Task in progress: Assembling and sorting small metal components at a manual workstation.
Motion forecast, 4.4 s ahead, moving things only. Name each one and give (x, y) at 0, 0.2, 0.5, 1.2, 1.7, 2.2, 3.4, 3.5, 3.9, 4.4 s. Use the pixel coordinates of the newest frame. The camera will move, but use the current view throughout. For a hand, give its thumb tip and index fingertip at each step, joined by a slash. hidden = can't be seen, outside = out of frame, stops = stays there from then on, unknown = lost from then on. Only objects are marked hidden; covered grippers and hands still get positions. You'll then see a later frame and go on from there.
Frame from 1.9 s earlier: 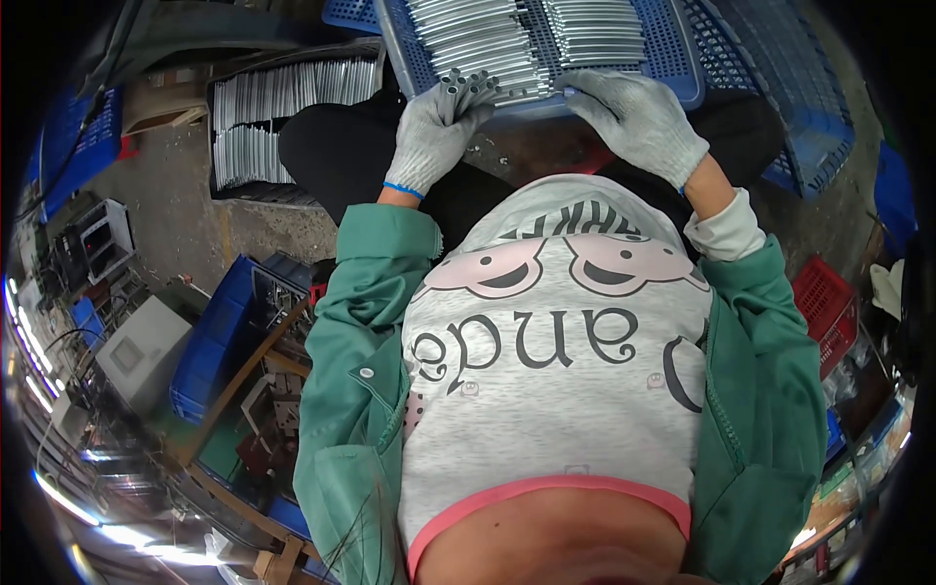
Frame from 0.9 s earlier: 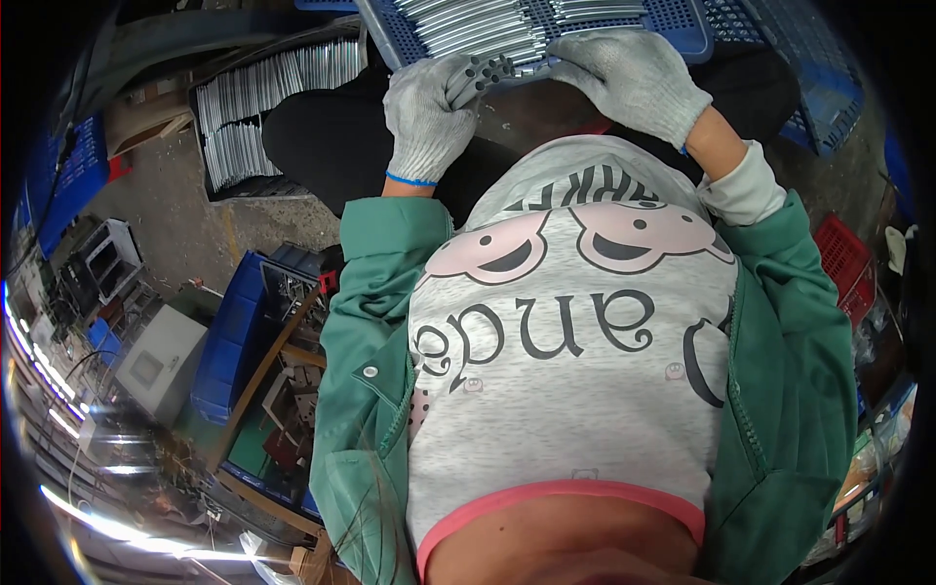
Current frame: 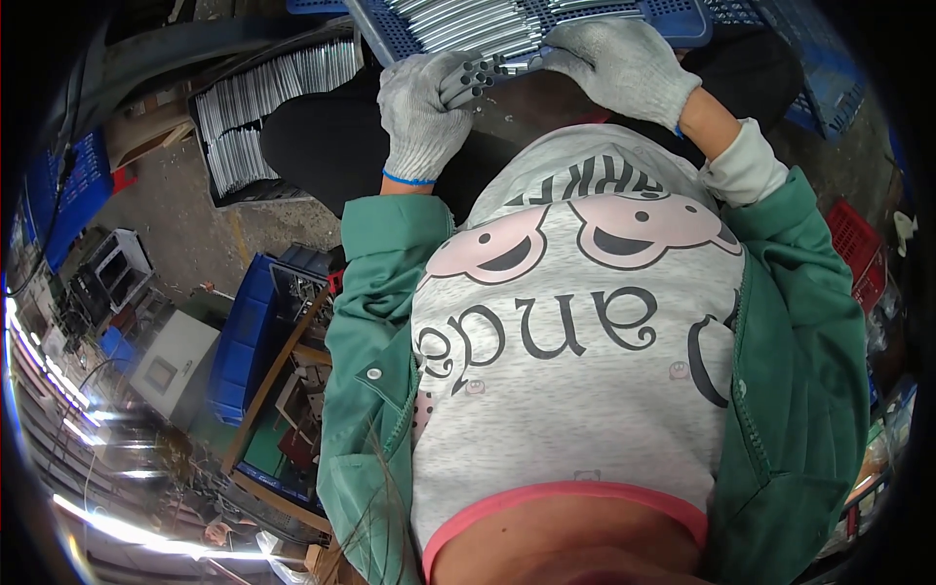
bundle of silver metal tubes: (468, 79) (469, 79) (470, 74) (466, 13) (448, 10) (431, 31) (464, 53) (466, 54) (461, 52) (478, 29)
small blue-handled deburring tool: (538, 61) (538, 67) (538, 62) (574, 19) (574, 12) (564, 25) (550, 49) (543, 57) (542, 54) (559, 38)
left hand: (463, 94)/(465, 61) (465, 96)/(465, 64) (464, 93)/(465, 63) (451, 39)/(446, 24) (443, 29)/(435, 8) (451, 53)/(439, 45) (467, 72)/(460, 56) (467, 71)/(459, 58) (460, 74)/(457, 63) (463, 48)/(456, 41)
right hand: (550, 61)/(555, 53) (554, 71)/(560, 65) (552, 60)/(556, 54) (566, 32)/(561, 22) (574, 41)/(562, 23) (569, 31)/(565, 12) (555, 56)/(560, 44) (555, 56)/(559, 43) (550, 56)/(552, 46) (558, 41)/(572, 32)

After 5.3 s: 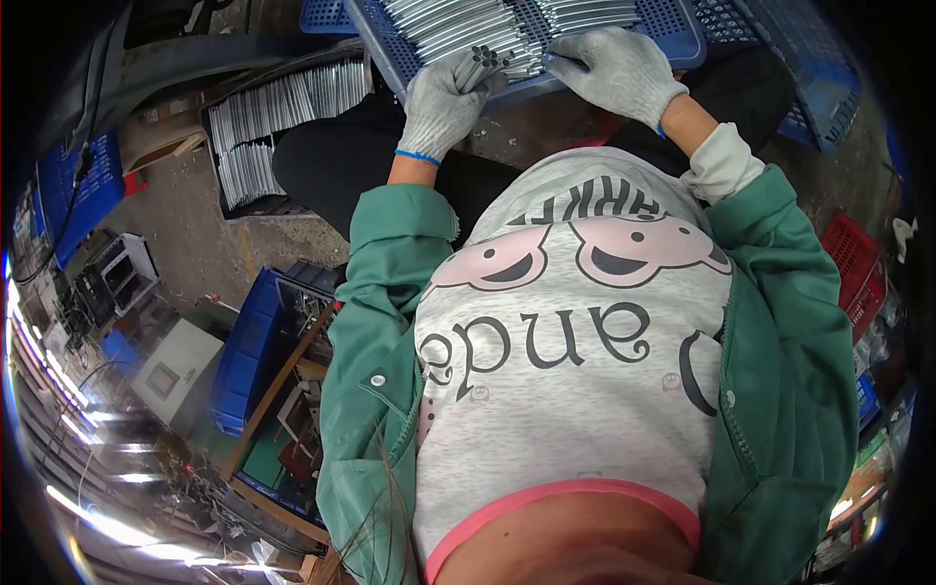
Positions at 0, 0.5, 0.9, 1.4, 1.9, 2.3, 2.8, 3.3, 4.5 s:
small blue-handled deburring tool: (550, 58) (549, 68) (548, 66) (559, 52) (562, 42) (554, 52) (549, 50) (550, 61) (562, 43)
left hand: (491, 86)/(486, 82) (484, 84)/(476, 80) (482, 84)/(477, 78) (475, 68)/(473, 58) (480, 65)/(483, 51) (482, 73)/(491, 58) (484, 75)/(488, 64) (486, 79)/(488, 69) (482, 64)/(494, 45)
right hand: (555, 67)/(563, 57) (556, 66)/(564, 60) (553, 67)/(561, 60) (562, 56)/(571, 49) (568, 48)/(577, 41) (561, 56)/(569, 46) (559, 54)/(567, 50) (559, 62)/(568, 58) (571, 44)/(573, 35)

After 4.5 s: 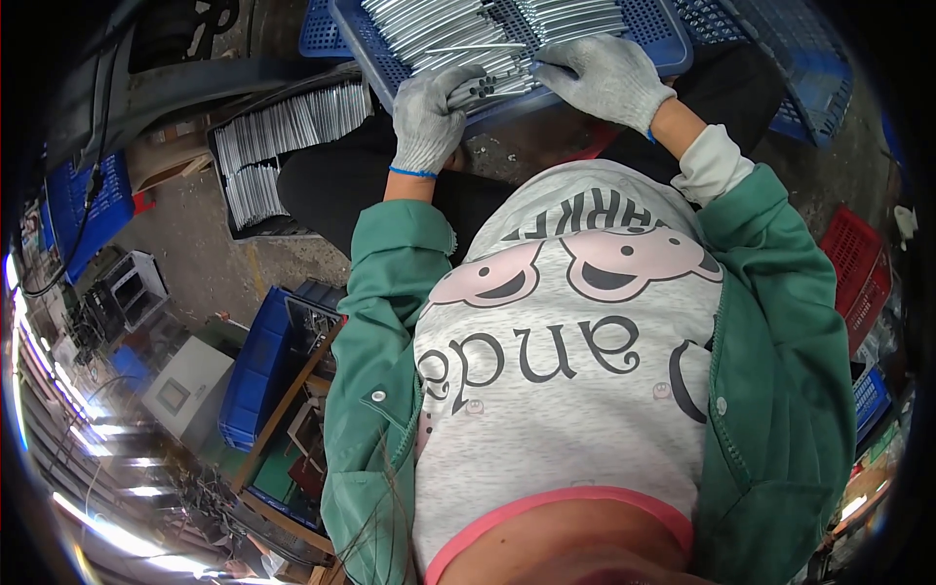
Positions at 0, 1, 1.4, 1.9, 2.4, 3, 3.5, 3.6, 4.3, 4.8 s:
small blue-handled deburring tool: (537, 67) (530, 76) (526, 79) (532, 68) (529, 68) (529, 93) (522, 86) (525, 78) (526, 67) (527, 88)
left hand: (464, 93)/(474, 73) (468, 108)/(484, 85) (465, 108)/(478, 82) (458, 93)/(467, 74) (467, 104)/(477, 87) (460, 109)/(470, 86) (465, 103)/(467, 91) (466, 104)/(467, 94) (471, 98)/(472, 95) (474, 99)/(475, 95)
right hand: (545, 69)/(548, 58) (539, 80)/(549, 77) (537, 85)/(546, 80) (536, 71)/(546, 63) (535, 74)/(545, 66) (534, 89)/(546, 80) (531, 91)/(539, 87) (533, 82)/(543, 79) (534, 71)/(542, 62) (533, 86)/(542, 78)

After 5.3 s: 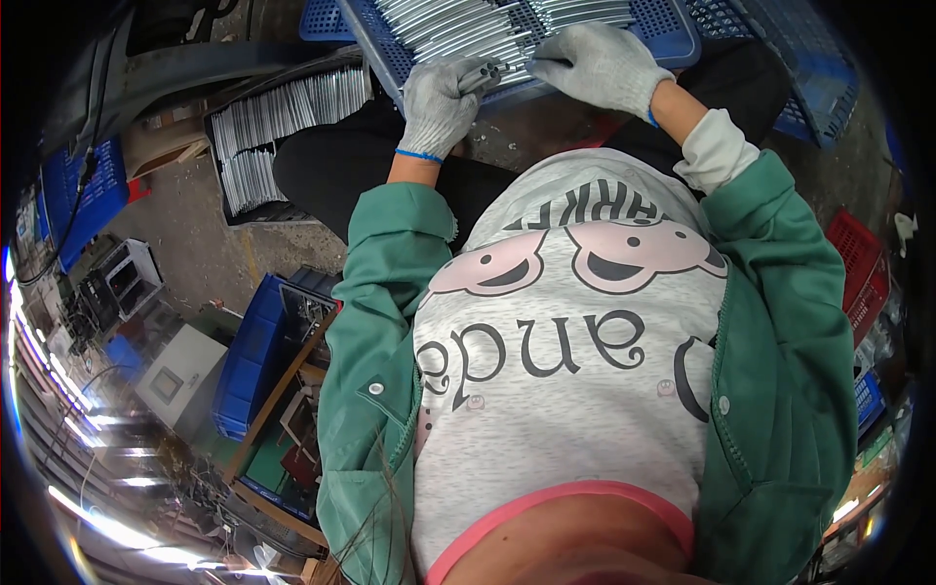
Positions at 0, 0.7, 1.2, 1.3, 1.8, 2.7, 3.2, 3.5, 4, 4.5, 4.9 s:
bundle of silver metal tubes: (481, 76) (479, 72) (484, 75) (474, 75) (479, 82) (473, 72) (484, 76) (474, 73) (477, 81) (478, 94) (475, 95)
small blue-handled deburring tool: (531, 63) (538, 57) (532, 56) (536, 61) (532, 77) (528, 59) (522, 57) (522, 59) (529, 72) (524, 80) (521, 84)
left hand: (480, 80)/(485, 68) (472, 79)/(481, 59) (482, 87)/(492, 66) (482, 89)/(492, 70) (481, 85)/(490, 70) (463, 88)/(480, 64) (484, 80)/(497, 59) (475, 83)/(485, 64) (483, 81)/(493, 70) (494, 94)/(493, 71) (488, 92)/(490, 70)
right hand: (544, 66)/(554, 64) (544, 59)/(556, 54) (537, 62)/(549, 55) (541, 67)/(554, 62) (538, 76)/(549, 71) (534, 63)/(546, 55) (532, 60)/(534, 56) (532, 64)/(537, 53) (542, 70)/(551, 64) (538, 81)/(547, 76) (529, 79)/(540, 74)

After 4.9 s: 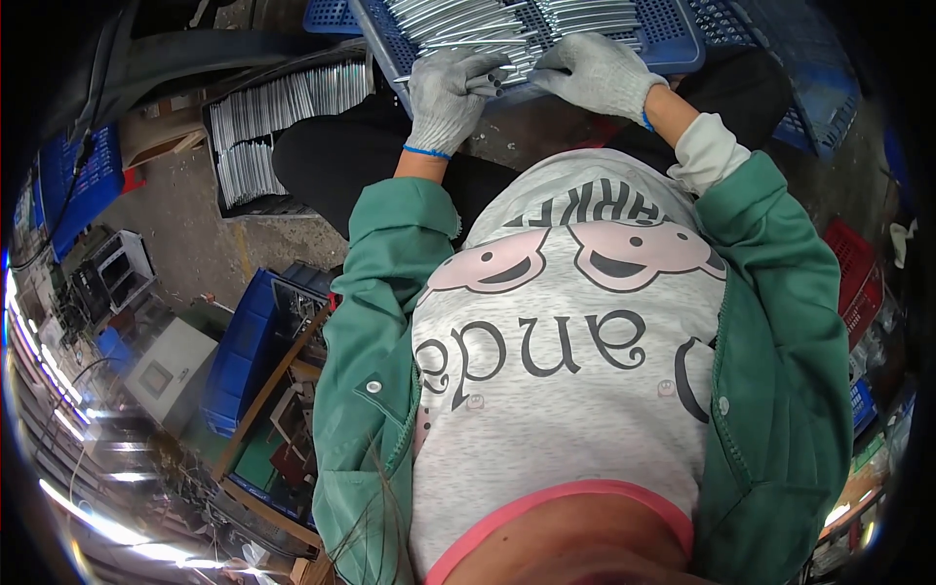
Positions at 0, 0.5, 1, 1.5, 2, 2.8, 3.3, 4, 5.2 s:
small blue-handled deburring tool: (532, 73) (532, 53) (535, 58) (534, 57) (535, 56) (547, 56) (548, 61) (536, 77) (534, 60)
left hand: (498, 81)/(501, 58) (470, 79)/(490, 51) (489, 86)/(502, 60) (480, 80)/(490, 60) (488, 81)/(494, 61) (485, 80)/(489, 60) (497, 81)/(500, 67) (490, 76)/(493, 66) (489, 77)/(484, 57)

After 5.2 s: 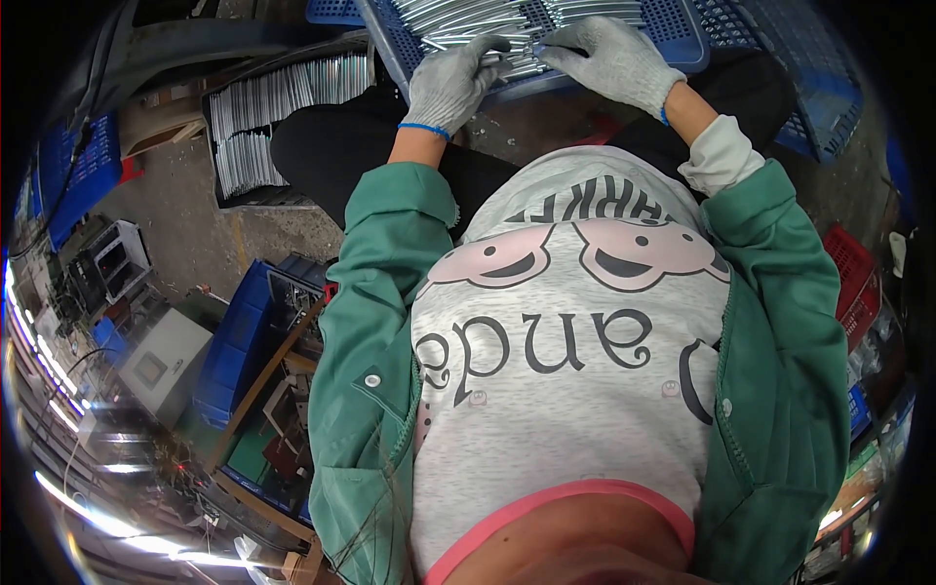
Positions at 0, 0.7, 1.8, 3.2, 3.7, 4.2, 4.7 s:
small blue-handled deburring tool: (540, 51) (540, 57) (537, 65) outside outside outside (772, 8)
bundle of silver metal tubes: hidden hidden hidden (708, 7) (711, 15) (731, 37) (753, 64)
left hand: (494, 67)/(490, 48) (500, 73)/(499, 68) (500, 69)/(493, 60) outside (691, 28)/(665, 10) (728, 46)/(684, 40) (724, 81)/(699, 56)
right hand: (542, 55)/(554, 48) (546, 59)/(555, 49) (542, 65)/(554, 58) outside outside outside (781, 20)/(764, 10)

